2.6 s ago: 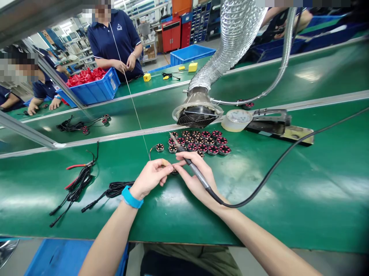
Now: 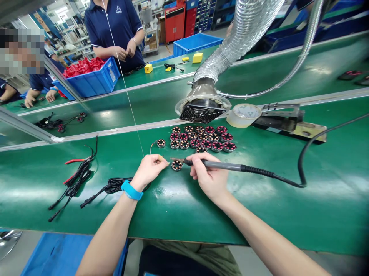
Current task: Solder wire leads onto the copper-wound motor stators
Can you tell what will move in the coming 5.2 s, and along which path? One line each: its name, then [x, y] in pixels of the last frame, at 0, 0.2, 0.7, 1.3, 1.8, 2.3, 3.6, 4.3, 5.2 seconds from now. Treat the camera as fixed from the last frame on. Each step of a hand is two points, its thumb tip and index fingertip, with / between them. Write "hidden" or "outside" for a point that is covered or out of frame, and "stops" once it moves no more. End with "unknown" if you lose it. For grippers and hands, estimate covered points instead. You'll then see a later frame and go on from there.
soldering iron: [218, 165] [210, 165] [185, 167] [184, 169] [221, 169] [220, 176] [224, 171] [216, 172] [212, 165]
bundled black cable with leads: [116, 185] [116, 185] [115, 185] [115, 186] [115, 185] [115, 185] [115, 185] [111, 188] [128, 184]
left hand: [170, 163]/[168, 167] [169, 163]/[169, 167] [170, 164]/[169, 168] [170, 164]/[169, 168] [168, 166]/[167, 170] [169, 168]/[168, 171] [171, 167]/[169, 171] [167, 163]/[167, 168] [138, 116]/[137, 114]
right hand: [193, 156]/[187, 161] [188, 156]/[183, 158] [173, 162]/[167, 151] [174, 164]/[167, 156] [194, 159]/[188, 162] [195, 165]/[188, 173] [201, 159]/[192, 164] [197, 160]/[191, 160] [200, 153]/[198, 144]

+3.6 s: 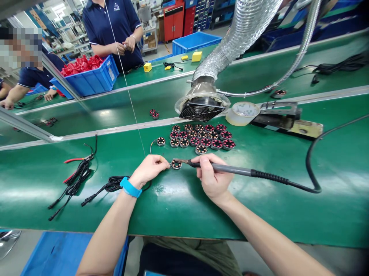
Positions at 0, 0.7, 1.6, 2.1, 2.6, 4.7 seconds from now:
soldering iron: [224, 168] [216, 170] [212, 162] [241, 158] outside [348, 161]
bundled black cable with leads: [115, 183] [112, 187] [129, 182] [129, 182] [129, 182] hidden
pink and black motor stator: hidden hidden hidden hidden [251, 143] [290, 128]
left hand: [171, 166]/[169, 169] [167, 161]/[167, 166] [138, 115]/[136, 113] unknown
right hand: [201, 157]/[192, 162] [197, 158]/[191, 158] [200, 150]/[198, 141] [228, 141]/[231, 130] outside [325, 141]/[334, 126]

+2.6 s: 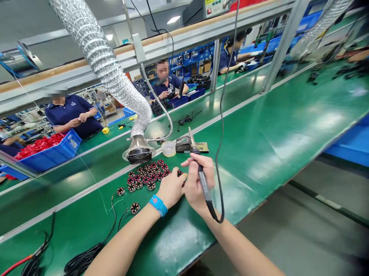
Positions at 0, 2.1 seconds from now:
soldering iron: [203, 181] [206, 173]
pink and black motor stator: [180, 173] [181, 162]
left hand: [188, 183]/[189, 175] [129, 147]/[126, 148]

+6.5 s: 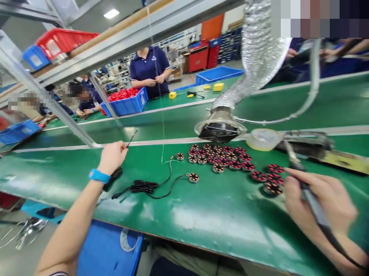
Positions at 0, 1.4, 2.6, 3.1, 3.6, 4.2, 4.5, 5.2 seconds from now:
soldering iron: [311, 201] [215, 176] [211, 177] [205, 183] [206, 183] [210, 178] [208, 179] [211, 176]
bundled black cable with leads: [115, 173] [128, 170] stops
left hand: [126, 150]/[125, 152] [183, 163]/[183, 165] [192, 175]/[189, 178] [193, 176]/[191, 178] [196, 174]/[192, 177] [192, 172]/[190, 176] stops
right hand: [287, 177]/[284, 170] [204, 170]/[199, 161] [198, 171]/[195, 163] [198, 175]/[189, 167] [198, 175]/[189, 167] [200, 174]/[193, 164] [198, 176]/[192, 165] [199, 174]/[197, 162]

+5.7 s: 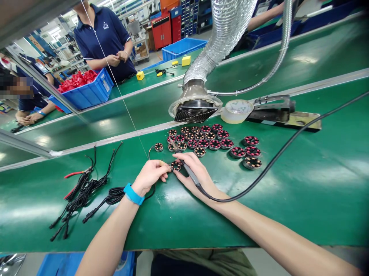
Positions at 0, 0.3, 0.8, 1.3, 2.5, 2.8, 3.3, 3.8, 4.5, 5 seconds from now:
soldering iron: [189, 171] [206, 172] [218, 178] [221, 177] [185, 170] [187, 168] [186, 168] [186, 171] [199, 164] [214, 159]
left hand: [170, 168]/[171, 172] [170, 168]/[171, 172] [170, 168]/[171, 172] [170, 168]/[171, 172] [171, 166]/[167, 170] [171, 170]/[165, 169] [171, 167]/[168, 170] [174, 170]/[172, 173] [161, 154]/[163, 159] [182, 169]/[176, 162]
right hand: [177, 170]/[172, 156] [186, 161]/[183, 159] [193, 167]/[188, 172] [195, 166]/[191, 170] [175, 169]/[168, 155] [177, 168]/[170, 154] [177, 170]/[170, 155] [178, 169]/[168, 158] [189, 157]/[182, 149] [202, 150]/[197, 139]

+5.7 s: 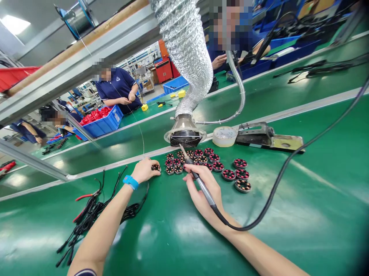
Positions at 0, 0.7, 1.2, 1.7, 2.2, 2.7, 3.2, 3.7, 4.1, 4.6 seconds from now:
soldering iron: [201, 185] [200, 189] [194, 190] [196, 185] [194, 192] [192, 191] [193, 189] [195, 190] [199, 187] [198, 185]
copper-wound motor stator: [156, 168] [156, 124] [124, 152] stops
bundled black cable with leads: [130, 211] [151, 145] [147, 151] [132, 155] [103, 161] stops
bundled black cable with leads: [97, 209] [97, 209] [97, 209] [97, 209] [103, 204] [117, 238] [129, 221] [125, 220] [124, 228] [123, 221]
left hand: [160, 173]/[159, 167] [161, 131]/[157, 127] [148, 158]/[143, 157] unknown
right hand: [191, 175]/[184, 167] [188, 178]/[182, 168] [185, 179]/[177, 170] [188, 178]/[179, 170] [184, 183]/[177, 175] [184, 182]/[176, 174] [185, 181]/[177, 172] [185, 182]/[177, 173] [189, 178]/[181, 169] [190, 177]/[182, 167]

